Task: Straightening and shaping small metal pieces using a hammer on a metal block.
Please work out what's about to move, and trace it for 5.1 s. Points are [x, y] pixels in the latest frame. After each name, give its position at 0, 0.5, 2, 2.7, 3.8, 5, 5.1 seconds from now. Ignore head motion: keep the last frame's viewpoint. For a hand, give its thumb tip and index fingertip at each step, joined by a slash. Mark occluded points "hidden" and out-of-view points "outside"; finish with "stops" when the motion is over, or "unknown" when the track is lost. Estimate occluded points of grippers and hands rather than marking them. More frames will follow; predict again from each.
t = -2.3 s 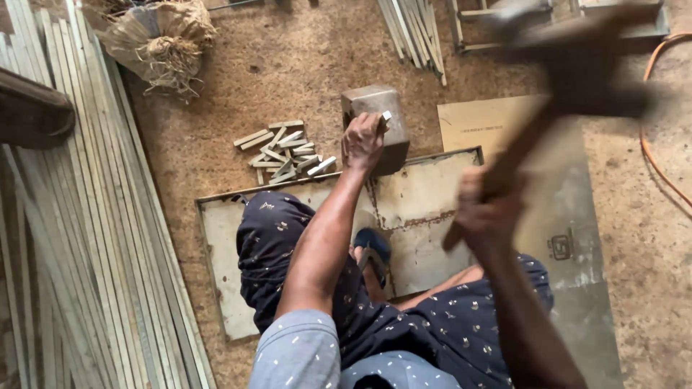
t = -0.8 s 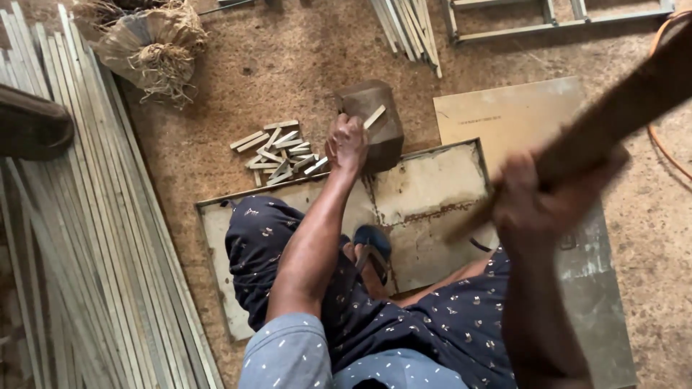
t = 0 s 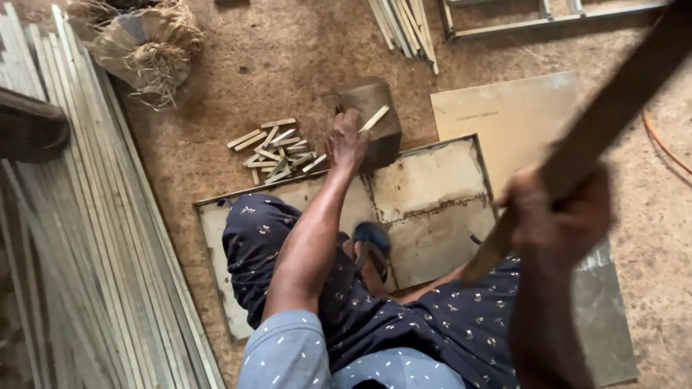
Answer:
wooden-handled hammer: [600, 124] [412, 142] [416, 142] [428, 255] [423, 245] [539, 132] [602, 104]
short square metal bar: [374, 119] [370, 124] [371, 121] [362, 104] [361, 121] [370, 113] [370, 111]
left hand: [366, 128]/[358, 121] [363, 125]/[358, 120] [364, 125]/[358, 122] [375, 105]/[369, 95] [352, 128]/[346, 125] [359, 119]/[354, 121] [361, 121]/[353, 121]
right hand: [527, 168]/[555, 160] [420, 191]/[430, 166] [420, 201]/[434, 181] [419, 262]/[423, 264] [413, 262]/[416, 259] [488, 201]/[506, 186] [501, 177]/[530, 157]

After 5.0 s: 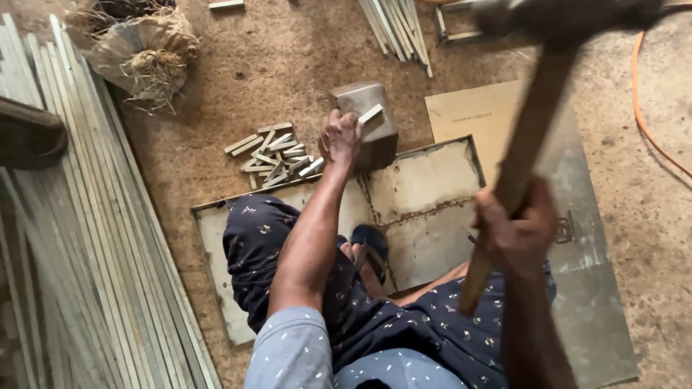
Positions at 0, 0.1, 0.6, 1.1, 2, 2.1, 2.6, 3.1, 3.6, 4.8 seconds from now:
wooden-handled hammer: [532, 124] [590, 95] [418, 187] [418, 241] [432, 239] [434, 238] [445, 242] [447, 249] [445, 242] [418, 267]
short square metal bar: [369, 115] [368, 112] [368, 116] [371, 94] [308, 199] [304, 183] hidden hidden hidden hidden
left hand: [358, 120]/[353, 122] [359, 122]/[352, 122] [353, 121]/[349, 119] [363, 107]/[359, 106] [311, 206]/[310, 205] [307, 189]/[305, 191] [326, 163]/[324, 156] [270, 171]/[269, 163] [284, 141]/[285, 139] [352, 108]/[359, 114]
right hand: [486, 192]/[502, 178] [497, 169]/[525, 148] [415, 226]/[420, 208] [411, 253]/[414, 257] [428, 256]/[429, 258] [430, 256]/[432, 259] [443, 256]/[443, 257] [440, 256]/[440, 255] [437, 258]/[441, 256] [406, 269]/[413, 266]

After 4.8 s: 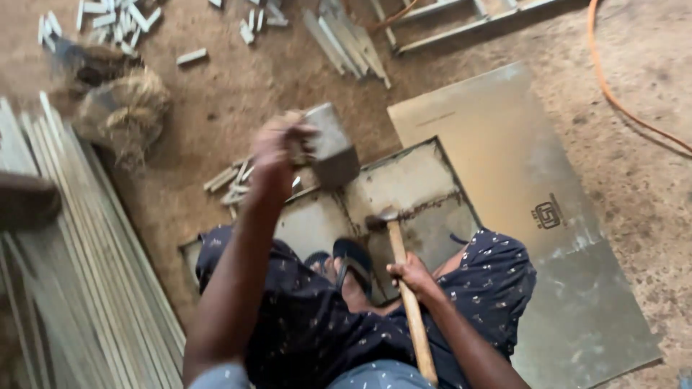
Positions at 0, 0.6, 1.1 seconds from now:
short square metal bar: [302, 147] [329, 128] [321, 144]
left hand: [293, 117]/[302, 123] [335, 128]/[333, 119] [315, 139]/[317, 131]

